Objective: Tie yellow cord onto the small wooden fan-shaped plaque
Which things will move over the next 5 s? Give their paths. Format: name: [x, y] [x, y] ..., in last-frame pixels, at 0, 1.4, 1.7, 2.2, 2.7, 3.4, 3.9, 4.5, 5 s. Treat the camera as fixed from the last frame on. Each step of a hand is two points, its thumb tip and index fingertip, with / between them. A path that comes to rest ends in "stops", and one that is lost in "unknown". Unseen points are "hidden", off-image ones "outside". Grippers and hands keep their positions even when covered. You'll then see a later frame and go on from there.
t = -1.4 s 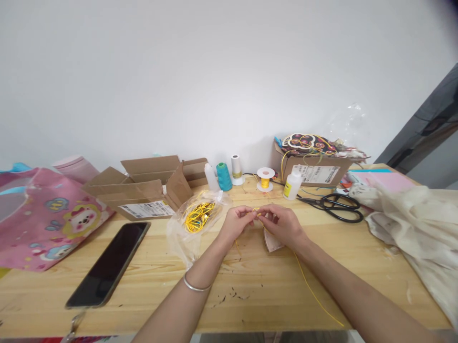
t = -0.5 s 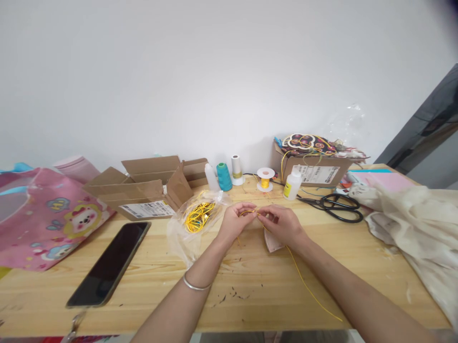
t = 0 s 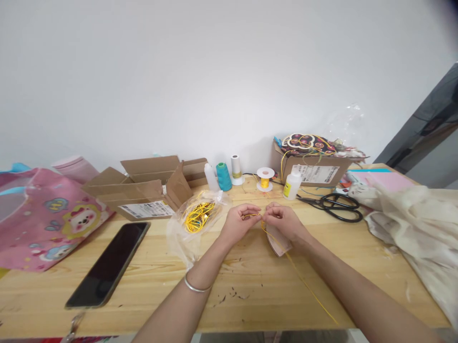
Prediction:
small wooden fan-shaped plaque: [278, 240] [271, 238] [270, 235] [269, 234] [271, 232] [271, 229] [269, 229] [268, 229] [270, 234]
left hand: [262, 217]/[260, 211] [255, 211]/[256, 206] [254, 210]/[255, 206] [251, 213]/[258, 211] [257, 214]/[260, 214] [261, 216]/[263, 214] stops
right hand: [264, 216]/[266, 223] [264, 212]/[264, 223] [267, 209]/[263, 215] [271, 210]/[266, 214] [273, 206]/[269, 210] [275, 203]/[272, 208] [274, 205]/[272, 210] [275, 204]/[271, 206] [264, 213]/[258, 213]

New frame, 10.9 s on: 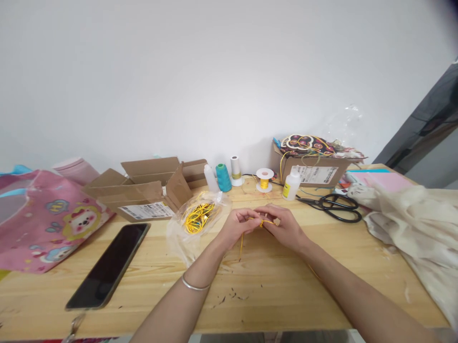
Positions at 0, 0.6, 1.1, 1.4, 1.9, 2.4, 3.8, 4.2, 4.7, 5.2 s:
small wooden fan-shaped plaque: [272, 221] [266, 241] [267, 241] [271, 241] [271, 241] [269, 238] stops
right hand: [263, 220]/[255, 213] [263, 217]/[265, 227] [262, 216]/[258, 221] [263, 214]/[260, 220] [264, 214]/[260, 219] [265, 213]/[260, 214] stops

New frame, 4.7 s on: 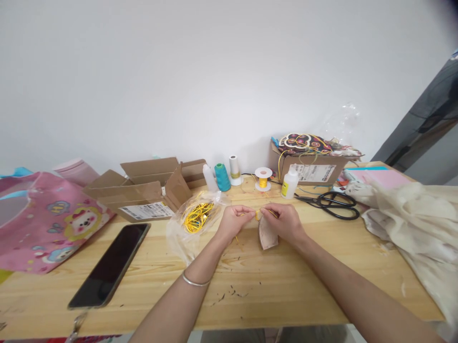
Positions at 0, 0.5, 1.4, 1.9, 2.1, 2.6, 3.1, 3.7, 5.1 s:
yellow cord strand: [258, 213] [258, 213] [259, 212] [258, 216] [258, 218] [259, 225] [257, 216] stops
left hand: [257, 214]/[255, 213] [257, 214]/[255, 212] [259, 215]/[256, 212] [260, 216]/[256, 218] [260, 219]/[255, 220] [261, 226]/[258, 227] [258, 216]/[254, 216] [256, 217]/[259, 216] [260, 217]/[257, 216]
right hand: [264, 209]/[261, 213] [264, 209]/[261, 212] [265, 209]/[261, 211] [262, 214]/[259, 217] [262, 216]/[259, 220] [264, 227]/[264, 229] [265, 209]/[263, 213] [263, 211]/[260, 206] [263, 212]/[261, 215]

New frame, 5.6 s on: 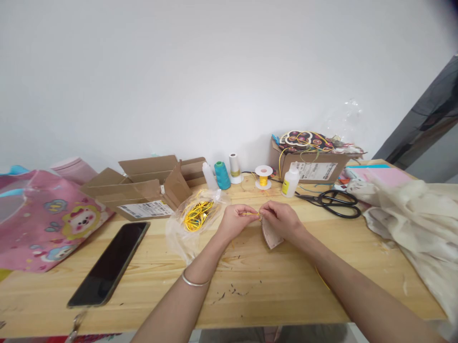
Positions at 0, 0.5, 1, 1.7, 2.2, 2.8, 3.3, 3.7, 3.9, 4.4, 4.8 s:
left hand: [260, 217]/[257, 214] [259, 215]/[258, 212] [258, 213]/[257, 214] [258, 211]/[259, 213] [256, 211]/[256, 211] [255, 212]/[254, 208] [258, 213]/[255, 203] stops
right hand: [264, 211]/[262, 214] [264, 209]/[262, 213] [266, 207]/[258, 210] [261, 213]/[257, 210] [262, 214]/[258, 214] [261, 212]/[258, 213] [261, 213]/[261, 214] [261, 213]/[259, 212] [262, 214]/[261, 215] [285, 205]/[290, 216] [259, 216]/[260, 208]

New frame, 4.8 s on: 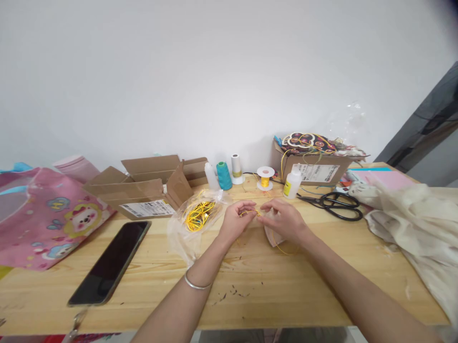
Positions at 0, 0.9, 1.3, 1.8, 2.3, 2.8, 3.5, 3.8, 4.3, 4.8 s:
small wooden fan-shaped plaque: [273, 236] [273, 230] [273, 229] [271, 226] [270, 226] [267, 228] [269, 228] [271, 228] [270, 229] [266, 227]
left hand: [257, 213]/[257, 204] [257, 212]/[258, 210] [258, 212]/[259, 210] [262, 215]/[261, 212] [262, 215]/[261, 211] [260, 213]/[260, 210] [259, 212]/[262, 211] [259, 213]/[261, 211] [262, 216]/[259, 214] [260, 213]/[257, 212]
right hand: [261, 216]/[262, 209] [269, 207]/[267, 210] [270, 206]/[267, 208] [267, 205]/[267, 208] [271, 203]/[270, 205] [265, 211]/[260, 214] [268, 207]/[264, 211] stops

